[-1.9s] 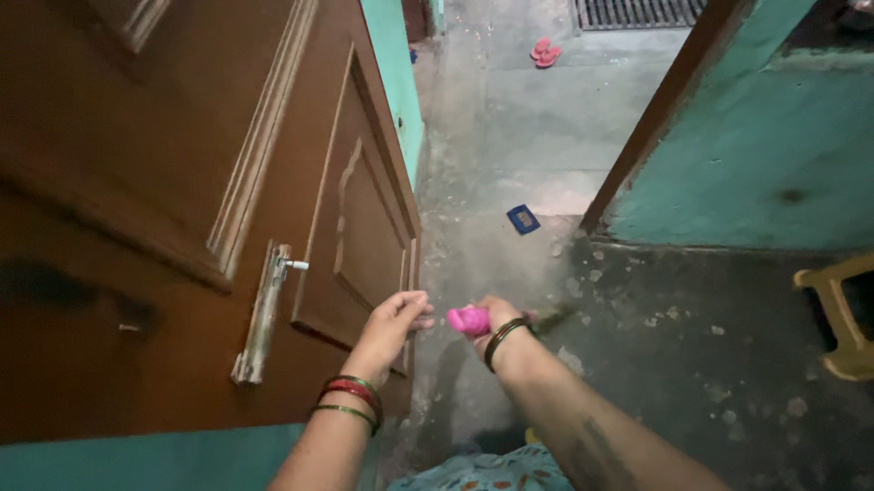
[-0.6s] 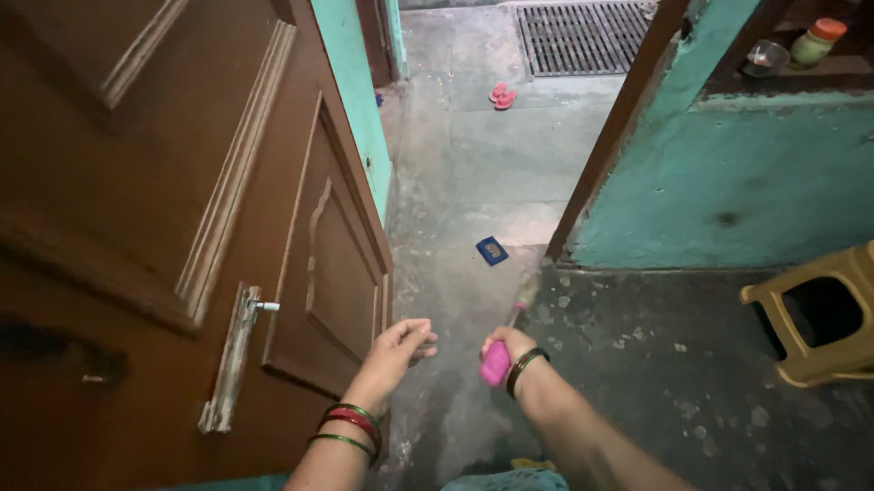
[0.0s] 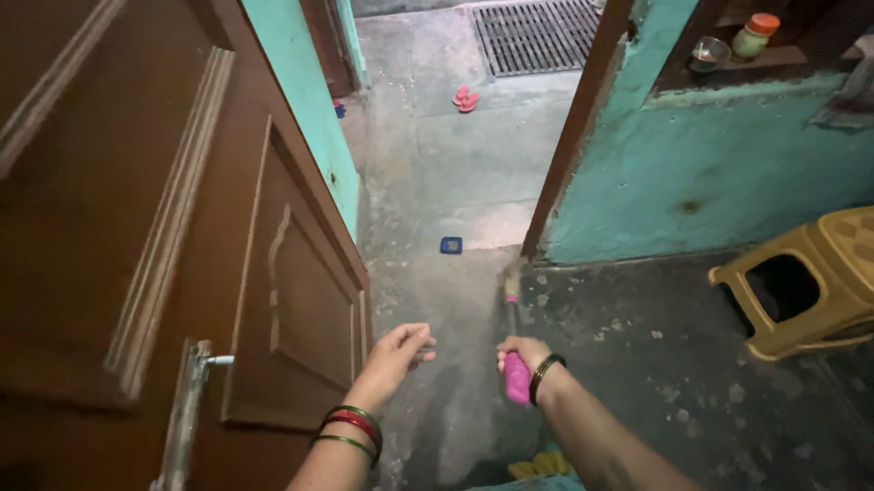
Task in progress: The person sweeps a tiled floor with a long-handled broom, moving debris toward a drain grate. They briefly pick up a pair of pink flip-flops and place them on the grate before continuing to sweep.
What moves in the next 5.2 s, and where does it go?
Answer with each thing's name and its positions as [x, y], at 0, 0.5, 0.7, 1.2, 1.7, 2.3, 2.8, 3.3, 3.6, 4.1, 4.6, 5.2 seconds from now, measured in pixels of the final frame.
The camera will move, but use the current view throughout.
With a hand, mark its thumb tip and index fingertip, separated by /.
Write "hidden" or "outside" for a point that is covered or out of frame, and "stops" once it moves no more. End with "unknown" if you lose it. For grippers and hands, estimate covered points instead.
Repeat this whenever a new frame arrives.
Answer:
grass broom with pink handle: [512, 321] [494, 298] [510, 286] [511, 278] [513, 273] [562, 290] [581, 238] [557, 277] [549, 243] [545, 274] [523, 247] [496, 255]
small blue square lid: [451, 245] [451, 245] [451, 245] [451, 245] [451, 245] [451, 245] [451, 245] [451, 245] [457, 217] [446, 185] stops
left hand: [422, 331]/[430, 330] [430, 320]/[435, 322] [432, 320]/[436, 321] [425, 306]/[428, 309] [459, 281]/[461, 285] [503, 249]/[504, 256] [507, 254]/[506, 262] [498, 258]/[499, 266] [484, 266]/[484, 273] [477, 245]/[479, 251] [442, 246]/[445, 252] [417, 254]/[421, 260]
right hand: [503, 347]/[505, 348] [488, 324]/[490, 328] [485, 299]/[487, 299] [487, 294]/[489, 295] [510, 294]/[511, 298] [612, 298]/[588, 284] [611, 265]/[596, 255] [601, 284]/[584, 274] [574, 269]/[566, 265] [591, 285]/[570, 275] [559, 272]/[548, 260] [533, 280]/[522, 266]

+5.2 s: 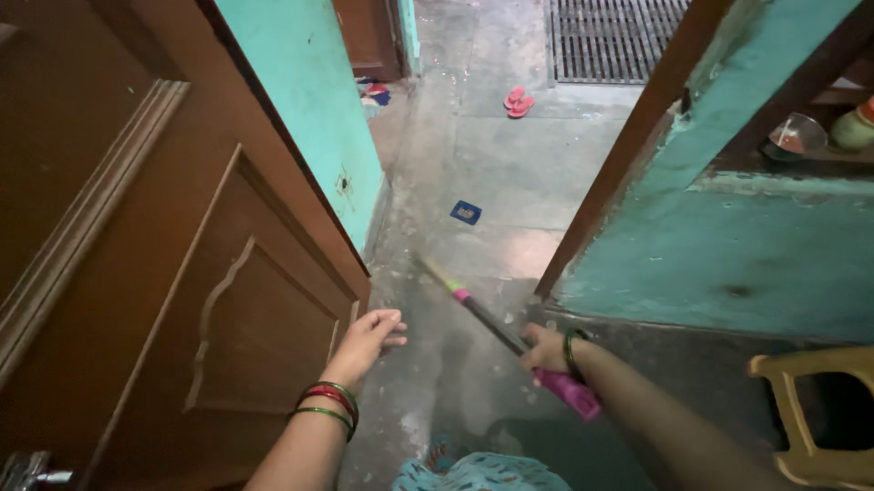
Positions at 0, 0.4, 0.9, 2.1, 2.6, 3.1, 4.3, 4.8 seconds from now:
grass broom with pink handle: [492, 322] [483, 326] [445, 310] [487, 341] [526, 359] [532, 357] [544, 391] [495, 371]
left hand: [392, 317]/[401, 319] [374, 310]/[383, 311] [368, 311]/[378, 312] [407, 316]/[415, 317] [459, 341]/[463, 343] [441, 352]/[448, 352] [399, 377]/[409, 380] [372, 369]/[383, 369]
right hand: [525, 365]/[520, 340] [513, 356]/[515, 354] [473, 339]/[472, 321] [513, 368]/[514, 374] [559, 385]/[558, 393] [518, 380]/[523, 385] [523, 407]/[524, 409] [468, 395]/[467, 395]

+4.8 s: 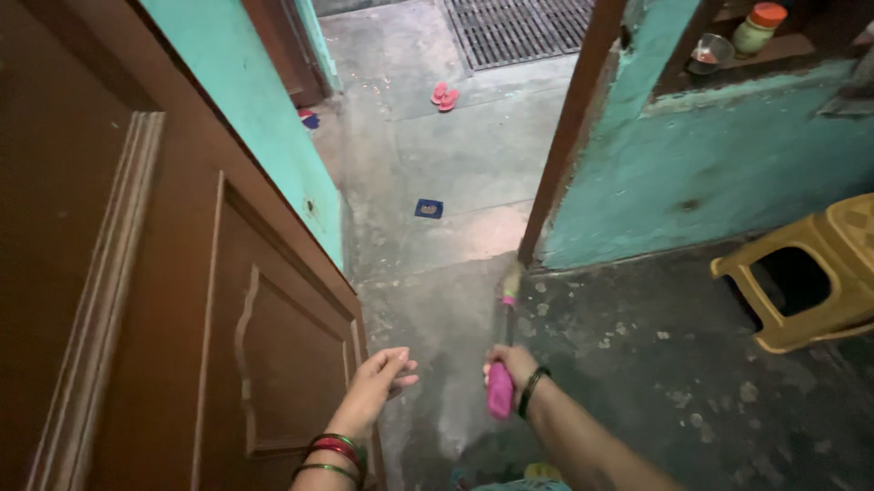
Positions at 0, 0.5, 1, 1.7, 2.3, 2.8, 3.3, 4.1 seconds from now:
grass broom with pink handle: [507, 327] [476, 317] [500, 299] [470, 290] [468, 250] [466, 260] [477, 291] [458, 282]
left hand: [400, 354]/[408, 354] [385, 355]/[394, 356] [379, 358]/[391, 359] [372, 369]/[384, 370] [358, 390]/[369, 391] [359, 388]/[370, 385] [357, 330]/[369, 329] [386, 307]/[395, 308]
right hand: [489, 357]/[488, 358] [477, 350]/[479, 353] [495, 323]/[497, 326] [464, 276]/[459, 281] [452, 230]/[446, 234] [449, 252]/[449, 254] [460, 309]/[457, 315] [485, 313]/[488, 313]

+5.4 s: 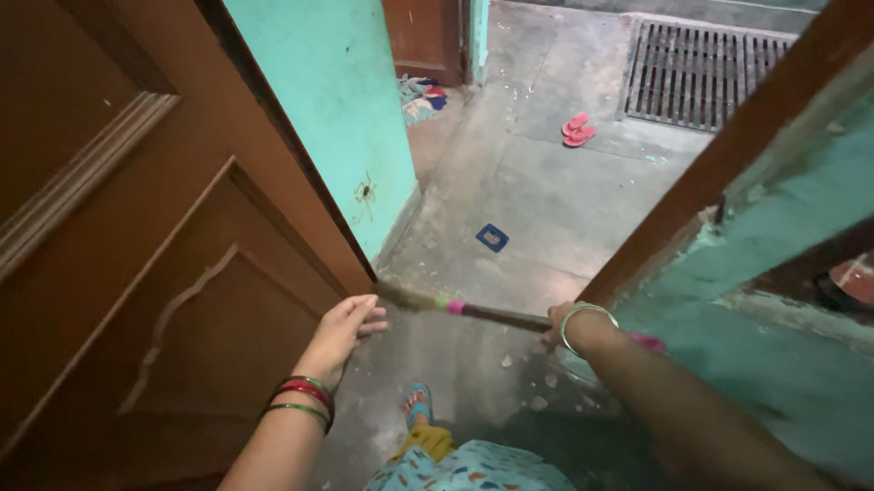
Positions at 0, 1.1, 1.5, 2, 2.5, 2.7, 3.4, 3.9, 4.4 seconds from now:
grass broom with pink handle: [505, 316] [483, 231] [515, 235] [504, 198] [556, 131] [580, 128] [677, 132] [772, 104] [829, 83]
left hand: [370, 299]/[378, 302] [366, 209]/[377, 217] [376, 202]/[386, 210] [417, 168]/[427, 178] [452, 111]/[461, 122] [473, 103]/[480, 115] [569, 58]/[574, 72] [664, 44]/[665, 58] outside/[736, 6]
right hand: [548, 339]/[557, 324] [527, 241]/[527, 230] [552, 257]/[565, 253] [500, 213]/[500, 225] [550, 130]/[549, 137] [574, 122]/[577, 125] [686, 119]/[683, 124] [771, 96]/[771, 99] [827, 84]/[821, 93]

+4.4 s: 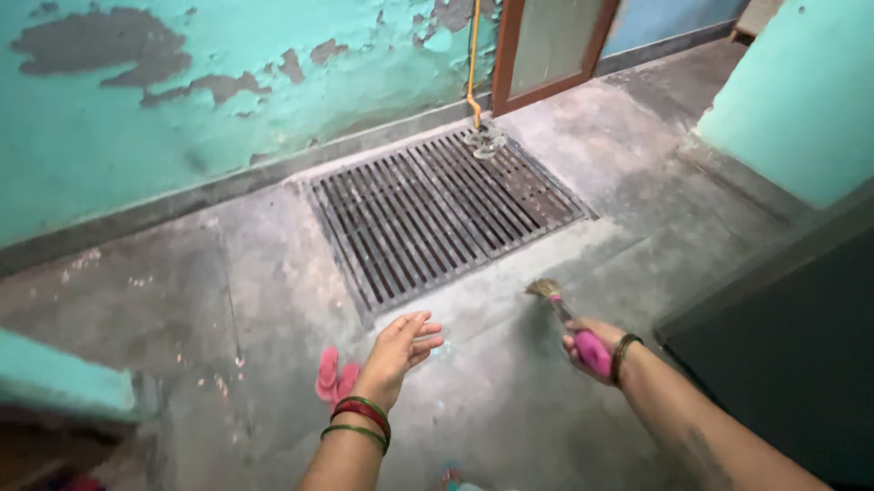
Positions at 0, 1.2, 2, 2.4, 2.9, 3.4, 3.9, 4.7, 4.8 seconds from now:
grass broom with pink handle: [568, 319] [546, 265] [550, 274] [551, 274] [577, 289] [567, 253] [551, 228] [527, 209] [526, 207]
left hand: [418, 317]/[428, 317] [458, 283]/[457, 289] [462, 306]/[459, 310] [439, 290]/[439, 293] [434, 283]/[436, 288] [432, 281]/[433, 285] [458, 257]/[457, 263] [485, 237]/[482, 241] [482, 229]/[480, 234]
right hand: [569, 325]/[570, 333] [587, 286]/[582, 282] [600, 278]/[578, 274] [622, 260]/[601, 261] [644, 266]/[622, 268] [626, 244]/[607, 244] [600, 202]/[580, 207] [565, 189]/[552, 192] [563, 189]/[551, 192]

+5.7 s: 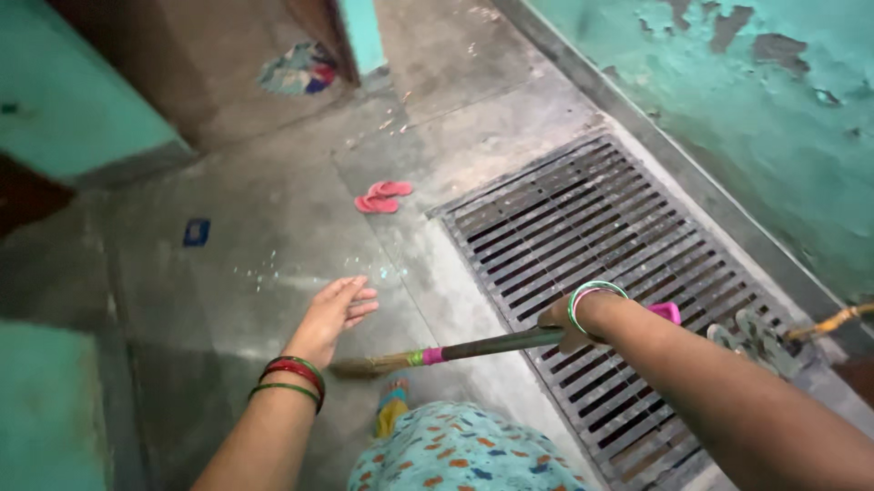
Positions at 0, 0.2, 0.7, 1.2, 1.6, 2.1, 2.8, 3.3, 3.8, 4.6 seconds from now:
grass broom with pink handle: [492, 345] [503, 330] [474, 341] [458, 316] [421, 384] [408, 320] [354, 310] [307, 378] [257, 366] [230, 348]
left hand: [358, 281]/[367, 282] [332, 313]/[342, 312] [307, 340]/[317, 335] [268, 376]/[281, 367] [273, 380]/[288, 371] [227, 411]/[243, 400] [139, 413]/[161, 401] [100, 430]/[129, 419] [82, 424]/[114, 412] [42, 417]/[76, 403]
right hand: [578, 344]/[560, 330] [574, 323]/[556, 309] [544, 344]/[524, 327] [513, 333]/[504, 313] [479, 377]/[475, 360] [468, 334]/[458, 312] [407, 325]/[405, 305] [360, 370]/[366, 351] [315, 370]/[319, 350] [293, 335]/[287, 320]

